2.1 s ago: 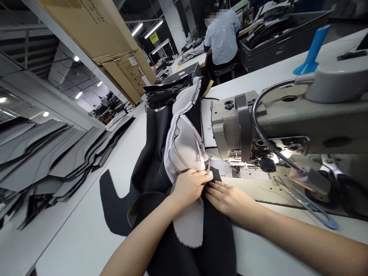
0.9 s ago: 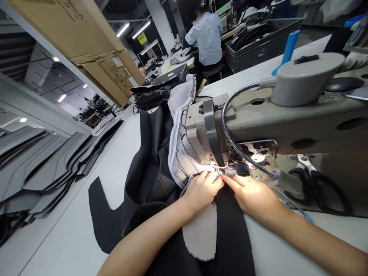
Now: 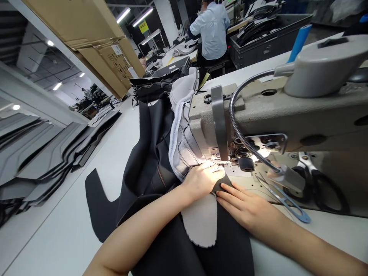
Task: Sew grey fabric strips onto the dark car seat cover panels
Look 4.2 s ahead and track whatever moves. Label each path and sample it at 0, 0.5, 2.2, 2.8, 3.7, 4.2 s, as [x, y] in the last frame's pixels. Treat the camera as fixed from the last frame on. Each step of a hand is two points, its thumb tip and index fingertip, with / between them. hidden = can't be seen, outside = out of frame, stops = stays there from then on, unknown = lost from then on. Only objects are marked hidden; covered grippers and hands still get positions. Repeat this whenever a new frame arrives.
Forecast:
black and grey car seat cover: [168, 172] [167, 170] [167, 174] [166, 167] [178, 160] [172, 157]
left hand: [217, 175]/[222, 175] [218, 175]/[222, 174] [218, 192]/[222, 174] [213, 188]/[222, 169] [209, 196]/[221, 167] [211, 198]/[218, 170]

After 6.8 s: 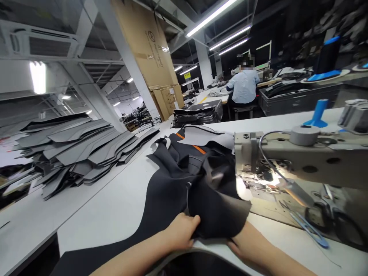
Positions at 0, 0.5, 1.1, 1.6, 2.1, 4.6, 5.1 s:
black and grey car seat cover: [193, 180] [202, 172] [203, 176] [203, 175] [202, 173] [197, 175] [200, 172]
left hand: [195, 248]/[199, 233] [259, 210]/[252, 213] [240, 191]/[240, 194] [247, 189]/[248, 189] [243, 189]/[246, 190] [244, 195]/[238, 196] [250, 198]/[242, 197]

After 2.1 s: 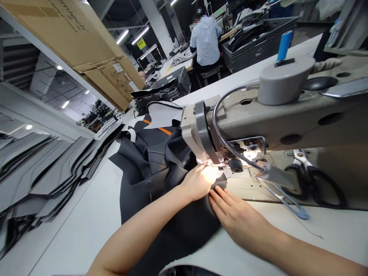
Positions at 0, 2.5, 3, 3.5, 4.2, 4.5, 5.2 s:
black and grey car seat cover: [165, 175] [161, 178] [167, 170] [161, 177] [169, 173] [168, 167] [169, 173]
left hand: [215, 178]/[219, 176] [215, 191]/[209, 194] [221, 195]/[212, 197] [225, 210]/[222, 207] [210, 177]/[213, 176] [213, 180]/[213, 181] [196, 151]/[199, 148]

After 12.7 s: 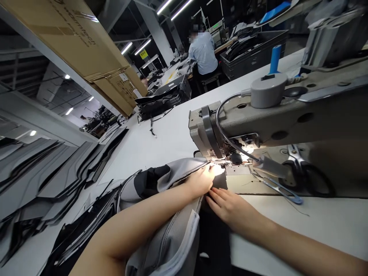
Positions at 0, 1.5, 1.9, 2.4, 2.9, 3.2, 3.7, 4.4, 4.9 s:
black and grey car seat cover: [149, 219] [153, 210] [153, 207] [151, 225] [145, 232] [147, 231] [151, 220] stops
left hand: [211, 178]/[217, 168] [214, 191]/[224, 178] [220, 185]/[225, 171] [221, 193]/[224, 181] [198, 233]/[212, 213] [204, 253]/[215, 227] [189, 206]/[198, 189] [215, 225]/[214, 199] [214, 224]/[220, 214]
right hand: [217, 207]/[207, 197] [217, 245]/[209, 223] [219, 213]/[213, 217] [220, 242]/[200, 220] unknown

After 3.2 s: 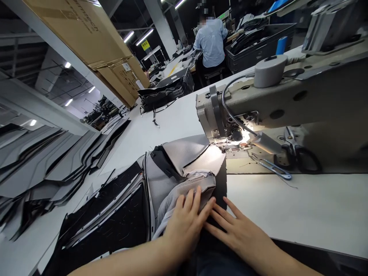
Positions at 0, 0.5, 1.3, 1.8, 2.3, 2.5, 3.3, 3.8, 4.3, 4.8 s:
black and grey car seat cover: [152, 201] [156, 193] [154, 193] [155, 193] [159, 192] [162, 189] [167, 180] [164, 184] stops
left hand: [203, 220]/[213, 198] [190, 183]/[199, 169] [214, 198]/[213, 178] [212, 197]/[218, 190] [218, 191]/[219, 198] [221, 181]/[222, 188] [221, 166]/[224, 165] [218, 165]/[224, 159] stops
right hand: [214, 232]/[202, 220] [204, 235]/[195, 211] [210, 225]/[203, 218] [210, 225]/[204, 217] [216, 223]/[211, 221] [218, 217]/[214, 214] [238, 172]/[224, 176] [234, 160]/[225, 153] stops

